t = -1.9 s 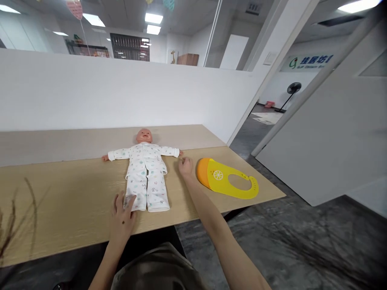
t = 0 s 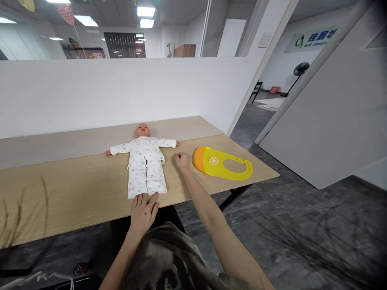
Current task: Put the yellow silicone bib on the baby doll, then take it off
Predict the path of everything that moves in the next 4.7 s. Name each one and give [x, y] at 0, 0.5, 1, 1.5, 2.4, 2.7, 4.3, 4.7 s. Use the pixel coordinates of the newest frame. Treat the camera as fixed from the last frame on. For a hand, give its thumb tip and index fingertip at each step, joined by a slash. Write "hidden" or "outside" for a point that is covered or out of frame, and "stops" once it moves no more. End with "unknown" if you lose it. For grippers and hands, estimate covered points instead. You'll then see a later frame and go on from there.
left hand: [155, 203]/[157, 193] [157, 201]/[155, 191] [162, 203]/[158, 192] [161, 203]/[158, 191] [163, 203]/[158, 191] [162, 203]/[158, 191] [160, 209]/[160, 197] [154, 188]/[158, 182]
right hand: [178, 155]/[175, 156] [178, 155]/[175, 156] [177, 156]/[174, 156] [178, 164]/[175, 163] [225, 180]/[229, 179] [221, 172]/[226, 166] unknown

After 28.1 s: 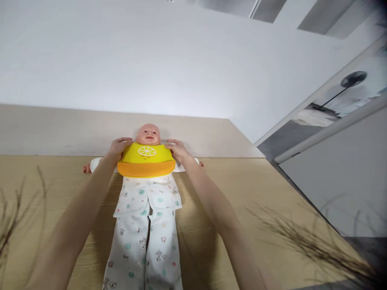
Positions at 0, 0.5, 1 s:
left hand: [134, 142]/[131, 140] [122, 159]/[120, 152] [121, 156]/[123, 152]
right hand: [164, 147]/[166, 140] [172, 160]/[174, 155] [175, 161]/[176, 157]

